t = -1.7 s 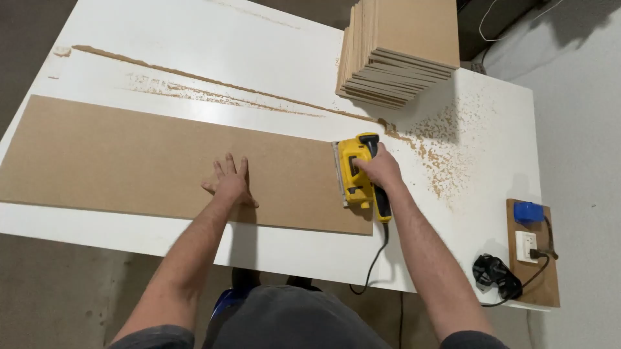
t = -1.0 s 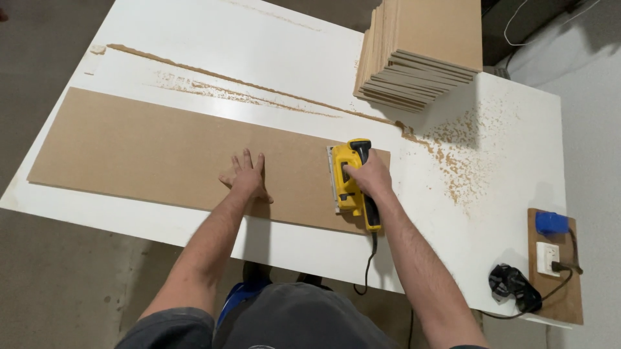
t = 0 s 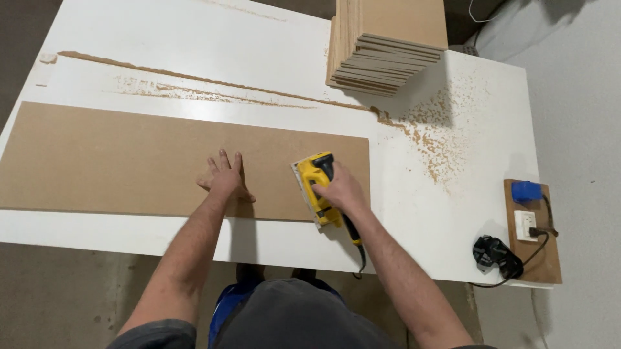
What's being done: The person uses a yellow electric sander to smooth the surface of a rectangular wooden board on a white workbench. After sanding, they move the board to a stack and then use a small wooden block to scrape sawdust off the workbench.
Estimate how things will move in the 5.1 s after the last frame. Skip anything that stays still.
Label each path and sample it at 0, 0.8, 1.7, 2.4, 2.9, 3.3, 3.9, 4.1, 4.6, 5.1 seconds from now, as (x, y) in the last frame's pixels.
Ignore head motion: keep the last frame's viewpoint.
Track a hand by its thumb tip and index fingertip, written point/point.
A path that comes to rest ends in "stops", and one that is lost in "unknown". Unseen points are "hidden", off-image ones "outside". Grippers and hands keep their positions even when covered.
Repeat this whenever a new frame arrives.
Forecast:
yellow electric sander: (319, 189) (364, 186) (338, 146) (300, 149) (334, 159) (361, 177) (295, 190) (291, 192) (361, 200) (366, 153)
left hand: (253, 201)/(238, 153) (241, 204)/(236, 153) (240, 204)/(234, 154) (240, 205)/(234, 153) (241, 207)/(227, 153) (247, 206)/(229, 153) (239, 199)/(231, 154) (236, 193)/(233, 154) (243, 207)/(229, 153) (245, 207)/(230, 154)
right hand: (310, 189)/(328, 175) (354, 182)/(376, 174) (325, 134)/(349, 124) (289, 141)/(306, 128) (324, 150)/(343, 140) (352, 170)/(373, 163) (288, 189)/(303, 173) (283, 194)/(299, 176) (350, 199)/(370, 188) (354, 143)/(381, 134)

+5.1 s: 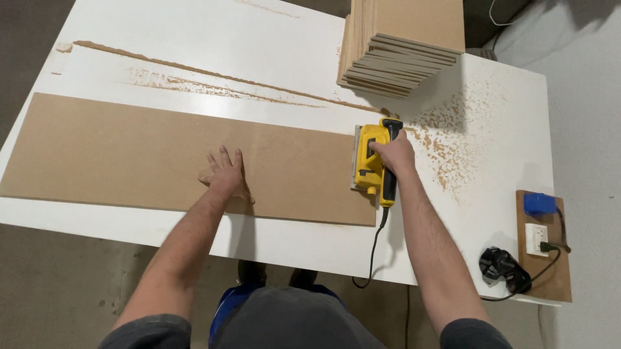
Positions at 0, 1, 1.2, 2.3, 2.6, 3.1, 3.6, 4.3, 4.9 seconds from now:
yellow electric sander: (376, 157) (306, 152) (327, 154) (328, 136) (365, 145) (324, 151) (321, 161) (331, 181) (327, 198)
right hand: (364, 147)/(392, 139) (301, 161)/(310, 136) (337, 170)/(337, 133) (314, 137)/(327, 116) (356, 145)/(371, 126) (317, 154)/(326, 136) (314, 166)/(325, 149) (327, 189)/(335, 166) (324, 209)/(330, 184)

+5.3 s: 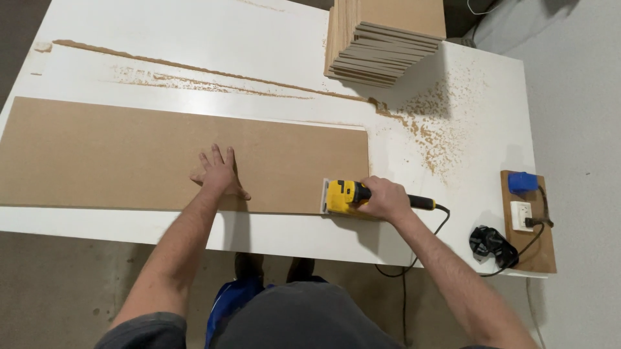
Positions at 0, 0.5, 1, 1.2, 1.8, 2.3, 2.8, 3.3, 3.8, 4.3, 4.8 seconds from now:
yellow electric sander: (356, 198) (288, 196) (333, 190) (350, 189) (272, 156) (314, 127) (358, 155) (319, 192) (234, 185) (244, 128) (329, 135)
left hand: (248, 200)/(230, 149) (231, 202)/(229, 151) (178, 197)/(148, 151) (181, 196)/(152, 151) (183, 199)/(156, 152) (184, 201)/(154, 154) (182, 199)/(152, 151) (182, 198)/(156, 151) (180, 197)/(162, 153) (180, 203)/(158, 155) (177, 200)/(152, 153)
right hand: (353, 208)/(362, 186) (281, 207)/(289, 182) (330, 202)/(339, 177) (345, 195)/(358, 174) (265, 163)/(268, 138) (303, 127)/(314, 108) (352, 159)/(362, 138) (314, 204)/(322, 180) (229, 197)/(233, 170) (225, 126)/(243, 107) (320, 129)/(335, 117)

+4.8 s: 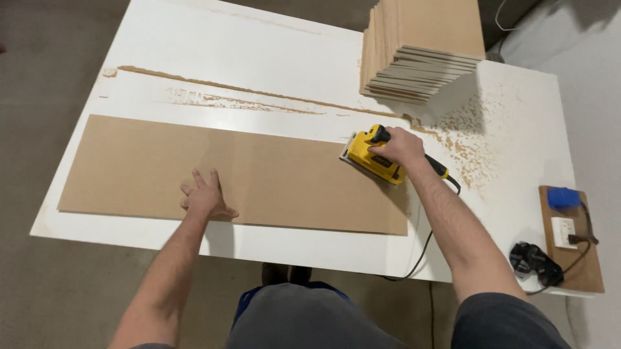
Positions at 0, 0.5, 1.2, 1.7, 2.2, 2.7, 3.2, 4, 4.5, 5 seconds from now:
yellow electric sander: (377, 154) (401, 203) (302, 210) (211, 201) (134, 181) (191, 139) (296, 155) (323, 160) (219, 143) (129, 125)
left hand: (236, 215)/(213, 171) (238, 215)/(214, 170) (237, 217)/(216, 180) (118, 210)/(92, 197) (106, 209)/(84, 201) (134, 213)/(78, 202) (129, 213)/(70, 201) (129, 214)/(72, 200) (135, 215)/(80, 200) (138, 216)/(85, 199)
right hand: (370, 148)/(383, 136) (398, 213)/(407, 193) (300, 222)/(304, 197) (206, 210)/(211, 183) (115, 184)/(127, 162) (173, 136)/(189, 117) (287, 153)/(301, 136) (315, 160)/(327, 143) (205, 144)/(217, 124) (105, 125)/(123, 105)

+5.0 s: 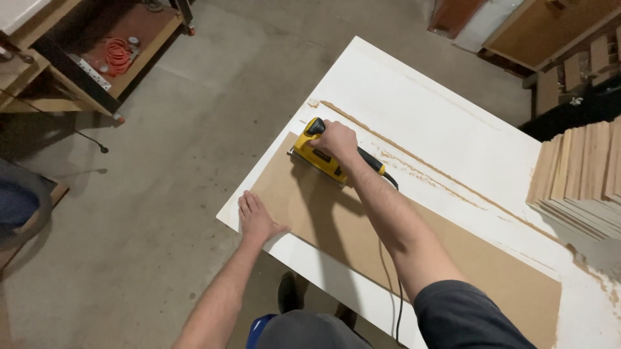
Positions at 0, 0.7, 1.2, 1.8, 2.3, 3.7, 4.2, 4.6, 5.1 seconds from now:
yellow electric sander: (322, 151) (302, 144) (301, 144) (366, 178) (444, 224) (386, 214) (317, 166) (296, 160) (292, 168)
left hand: (290, 228)/(254, 195) (292, 228)/(255, 196) (290, 228)/(256, 195) (291, 226)/(252, 194) (289, 225)/(248, 193) (288, 226)/(251, 192) (295, 228)/(256, 194) (283, 230)/(256, 195) (278, 224)/(256, 196)
right hand: (307, 145)/(324, 133) (290, 140)/(304, 127) (285, 137)/(303, 126) (353, 175)/(368, 162) (438, 223)/(448, 208) (381, 212)/(391, 196) (305, 159)/(320, 148) (282, 150)/(300, 140) (278, 160)/(293, 148)

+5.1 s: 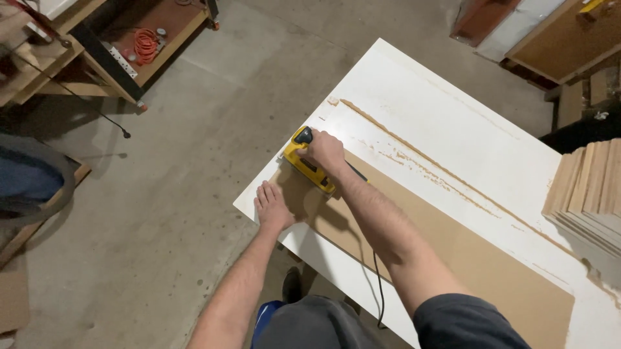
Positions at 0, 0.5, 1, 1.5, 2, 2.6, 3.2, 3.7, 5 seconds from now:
yellow electric sander: (310, 161) (368, 198) (452, 254) (539, 318) (476, 294) (371, 215) (308, 160) (374, 167) (314, 178)
left hand: (291, 215)/(272, 186) (307, 222)/(272, 187) (303, 218)/(267, 183) (299, 219)/(262, 180) (308, 218)/(273, 182) (307, 220)/(272, 186) (297, 221)/(274, 185) (308, 222)/(274, 187) (297, 218)/(272, 184)
right hand: (296, 152)/(312, 142) (356, 194)/(371, 182) (447, 256)/(459, 238) (540, 321)/(548, 305) (471, 305)/(484, 282) (358, 214)/(372, 198) (295, 151)/(311, 140) (361, 158)/(380, 149) (301, 173)/(319, 157)

